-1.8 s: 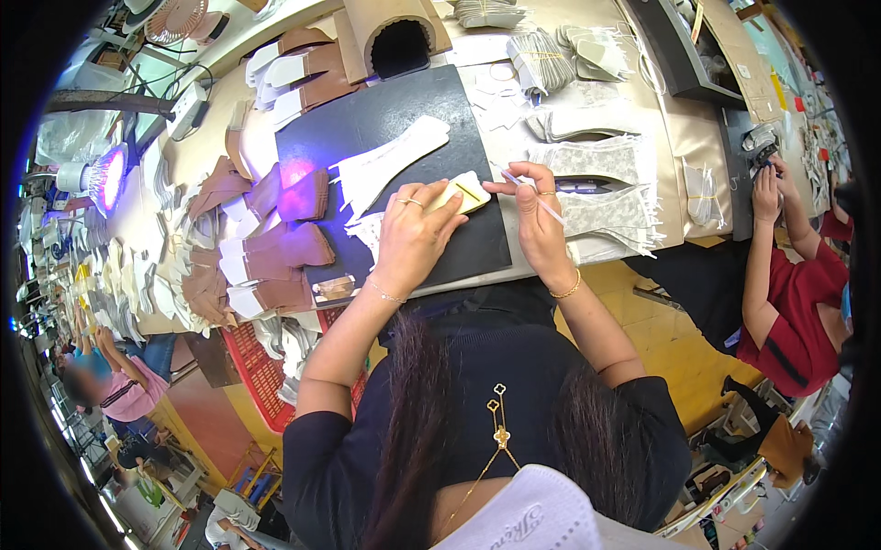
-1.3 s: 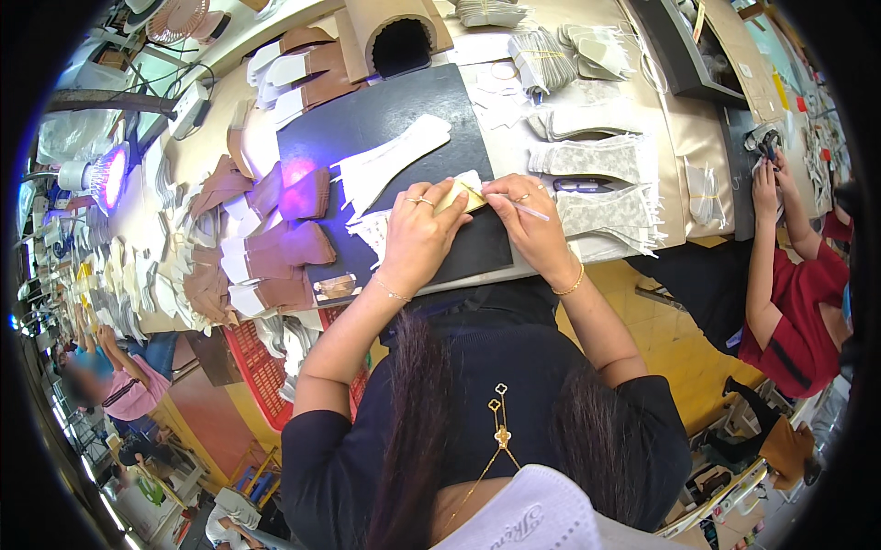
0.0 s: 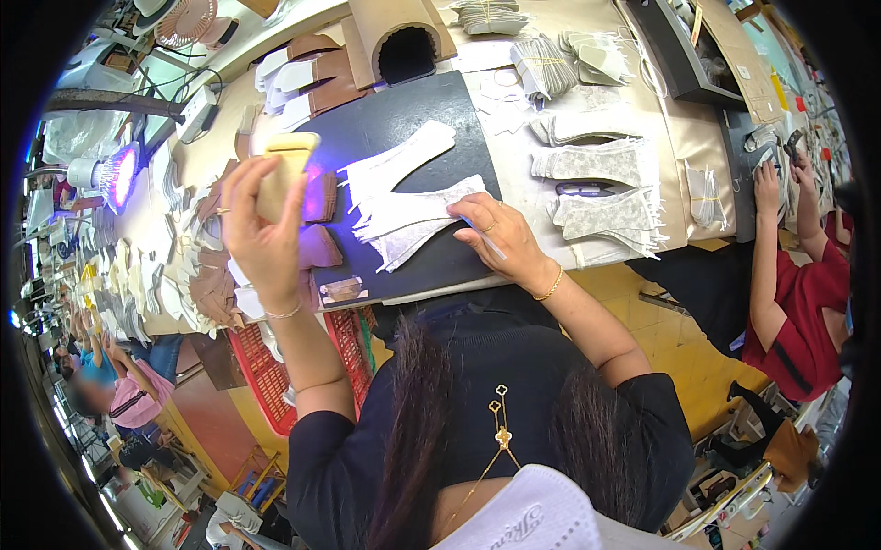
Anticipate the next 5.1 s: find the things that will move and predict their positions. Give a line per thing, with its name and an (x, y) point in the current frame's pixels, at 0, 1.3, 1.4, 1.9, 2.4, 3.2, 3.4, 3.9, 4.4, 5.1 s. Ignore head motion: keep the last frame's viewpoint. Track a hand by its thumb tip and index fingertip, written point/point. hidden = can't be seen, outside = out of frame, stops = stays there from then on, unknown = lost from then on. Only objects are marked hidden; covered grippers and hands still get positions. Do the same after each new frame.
yellow marking template: (282, 173) (453, 207) (454, 207) (450, 208) (442, 204) (234, 181) (389, 142) (453, 203) (449, 203) (398, 194)
silver marking pen: (485, 238) (527, 200) (527, 203) (507, 216) (521, 196) (479, 241) (492, 223) (524, 198) (509, 208) (496, 222)
pale flared fabric piece: (414, 208) (397, 163) (397, 163) (397, 163) (397, 163) (397, 163) hidden hidden hidden hidden
pale flared fabric piece: (418, 232) (418, 232) (418, 232) (418, 232) (418, 232) (417, 222) (393, 162) stops
left hand: (310, 179)/(280, 159) (459, 224)/(455, 205) (460, 224)/(456, 204) (461, 224)/(457, 204) (451, 215)/(442, 192) (252, 201)/(222, 189) (384, 161)/(373, 143) (456, 221)/(453, 203) (460, 220)/(458, 204) (412, 201)/(390, 176)
right hand: (451, 238)/(451, 210) (513, 193)/(501, 178) (505, 195)/(496, 185) (479, 208)/(486, 205) (511, 189)/(496, 179) (448, 240)/(444, 208) (468, 222)/(458, 192) (510, 193)/(499, 172) (480, 202)/(478, 196) (470, 218)/(470, 204)

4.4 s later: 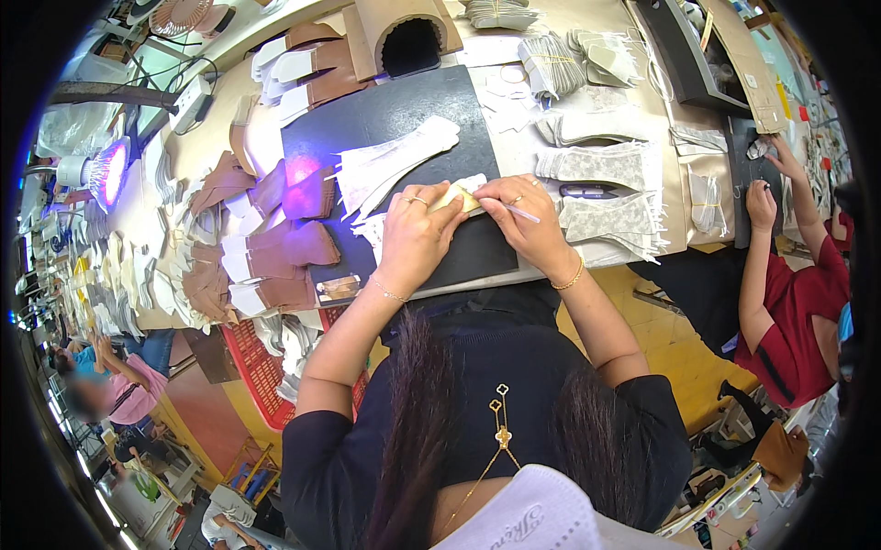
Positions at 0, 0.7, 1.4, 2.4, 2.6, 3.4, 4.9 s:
yellow marking template: (450, 201) (399, 192) (444, 193) (456, 205) (460, 205) (395, 190) (461, 202)
silver marking pen: (512, 209) (499, 223) (530, 211) (511, 219) (518, 219) (515, 221) (522, 207)
pale flared fabric piece: (421, 220) (430, 216) (386, 156) (386, 156) (386, 156) (386, 156) hidden
pale flared fabric piece: hidden hidden (431, 224) (431, 224) (431, 224) (429, 222) (375, 166)
left hand: (461, 218)/(460, 202) (414, 199)/(392, 173) (443, 209)/(440, 190) (466, 220)/(464, 202) (466, 221)/(464, 203) (401, 202)/(382, 175) (471, 217)/(468, 201)
right hand: (483, 201)/(481, 195) (473, 218)/(473, 204) (510, 206)/(501, 192) (482, 211)/(486, 204) (488, 214)/(495, 212) (482, 207)/(481, 192) (493, 201)/(490, 196)

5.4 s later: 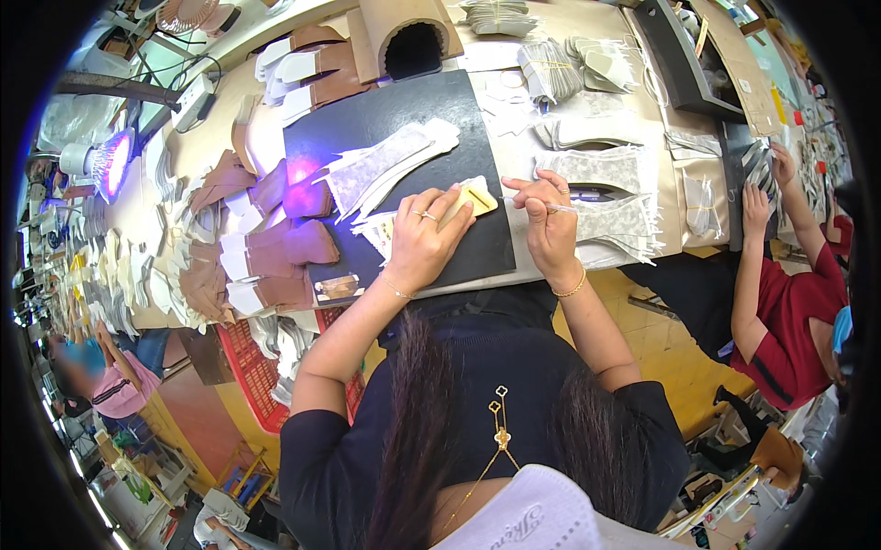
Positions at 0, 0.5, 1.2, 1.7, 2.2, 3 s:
yellow marking template: (465, 202) (444, 199) (457, 204) (368, 189) (374, 136) (458, 202)
silver marking pen: (548, 206) (522, 192) (535, 191) (489, 219) (489, 224) (528, 202)
pale flared fabric piece: (423, 221) (423, 221) (423, 221) (422, 219) (389, 156) (382, 163)
left hand: (468, 222)/(468, 204) (451, 211)/(440, 189) (462, 220)/(458, 190) (380, 206)/(349, 172) (376, 159)/(361, 126) (461, 224)/(459, 203)
right hand: (525, 197)/(515, 205) (511, 190)/(497, 179) (524, 180)/(502, 170) (465, 212)/(459, 200) (462, 221)/(457, 205) (513, 192)/(499, 182)

